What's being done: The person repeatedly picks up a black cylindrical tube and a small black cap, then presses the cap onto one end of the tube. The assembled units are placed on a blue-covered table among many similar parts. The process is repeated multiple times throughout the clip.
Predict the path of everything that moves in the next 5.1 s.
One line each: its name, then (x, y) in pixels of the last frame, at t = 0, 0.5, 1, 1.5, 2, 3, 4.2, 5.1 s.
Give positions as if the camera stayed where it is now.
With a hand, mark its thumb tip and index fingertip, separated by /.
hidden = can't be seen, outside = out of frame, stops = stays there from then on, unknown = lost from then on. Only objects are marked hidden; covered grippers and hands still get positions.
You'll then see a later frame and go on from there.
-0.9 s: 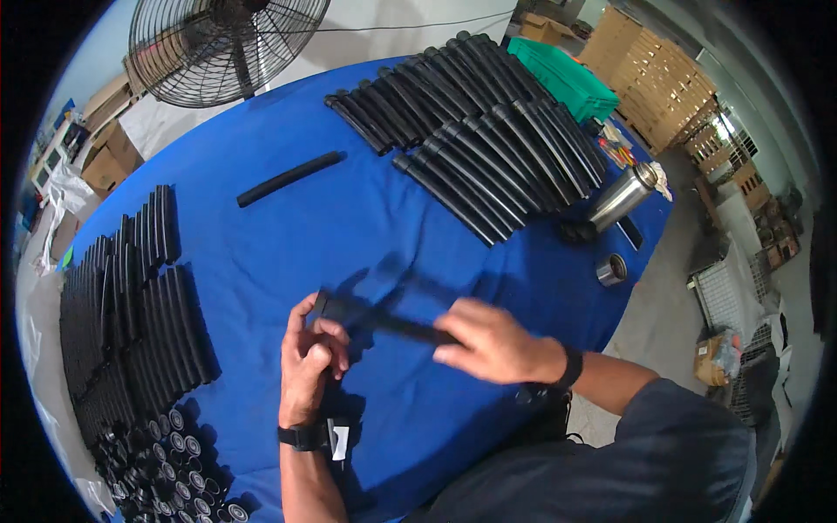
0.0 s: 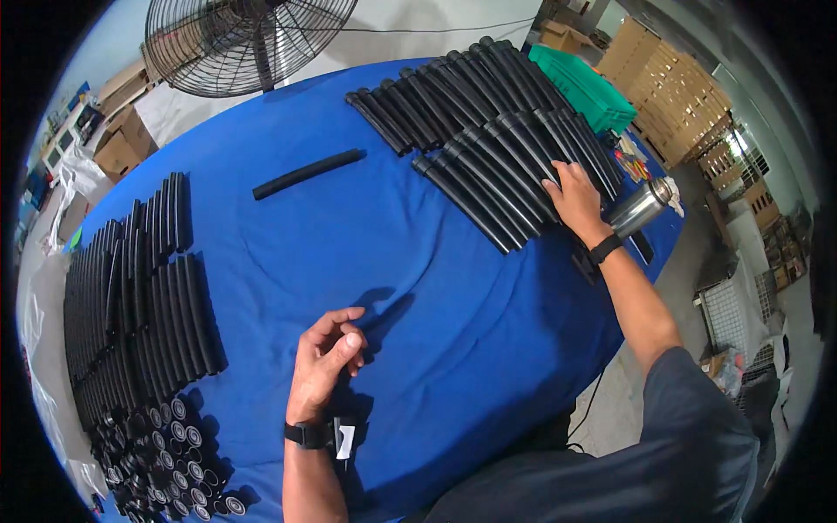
black open-ended tube: (309, 171) (309, 171) (294, 178) (345, 253) (394, 291) (399, 286) (412, 358) (400, 347)
small black cap: (233, 505) (233, 505) (233, 505) (233, 505) (233, 505) (273, 397) (367, 361) (357, 376)
left hand: (361, 334)/(360, 314) (365, 331)/(368, 314) (369, 323)/(376, 313) (354, 301)/(361, 328) (302, 406)/(295, 401) (281, 397)/(273, 349) (401, 382)/(419, 332) (382, 354)/(397, 320)
right hand: (548, 182)/(556, 165) (544, 172)/(553, 156) (342, 164)/(317, 148) (375, 249)/(363, 237) (408, 278)/(388, 290) (410, 279)/(390, 288) (462, 360)/(460, 329) (463, 364)/(454, 330)

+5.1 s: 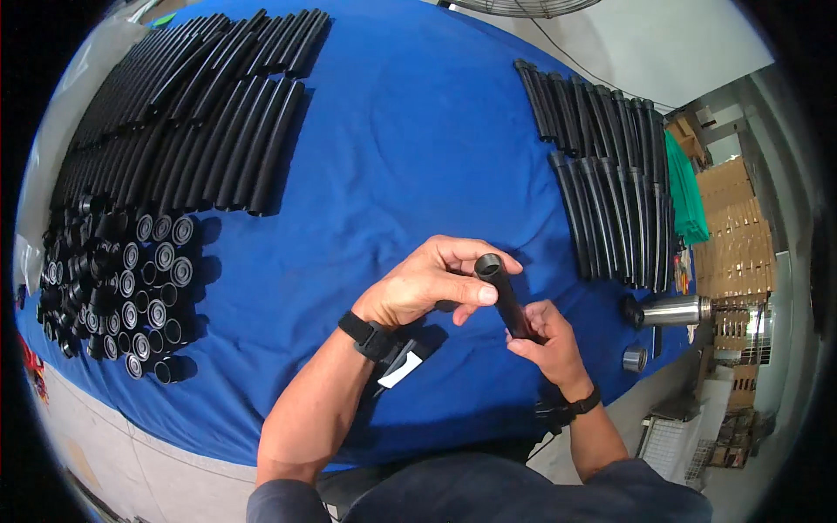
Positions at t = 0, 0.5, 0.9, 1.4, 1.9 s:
black open-ended tube: (506, 299) (507, 330) (532, 265) (519, 271) (519, 270)
small black cap: (447, 305) (451, 295) (453, 287) (448, 300) (447, 301)
left hand: (494, 297)/(514, 273) (493, 249)/(494, 242) (487, 253)/(509, 229) (480, 288)/(515, 254) (482, 290)/(514, 255)
right hand: (509, 348)/(515, 313) (523, 360)/(494, 345) (556, 253)/(535, 250) (544, 261)/(528, 262) (542, 260)/(525, 260)

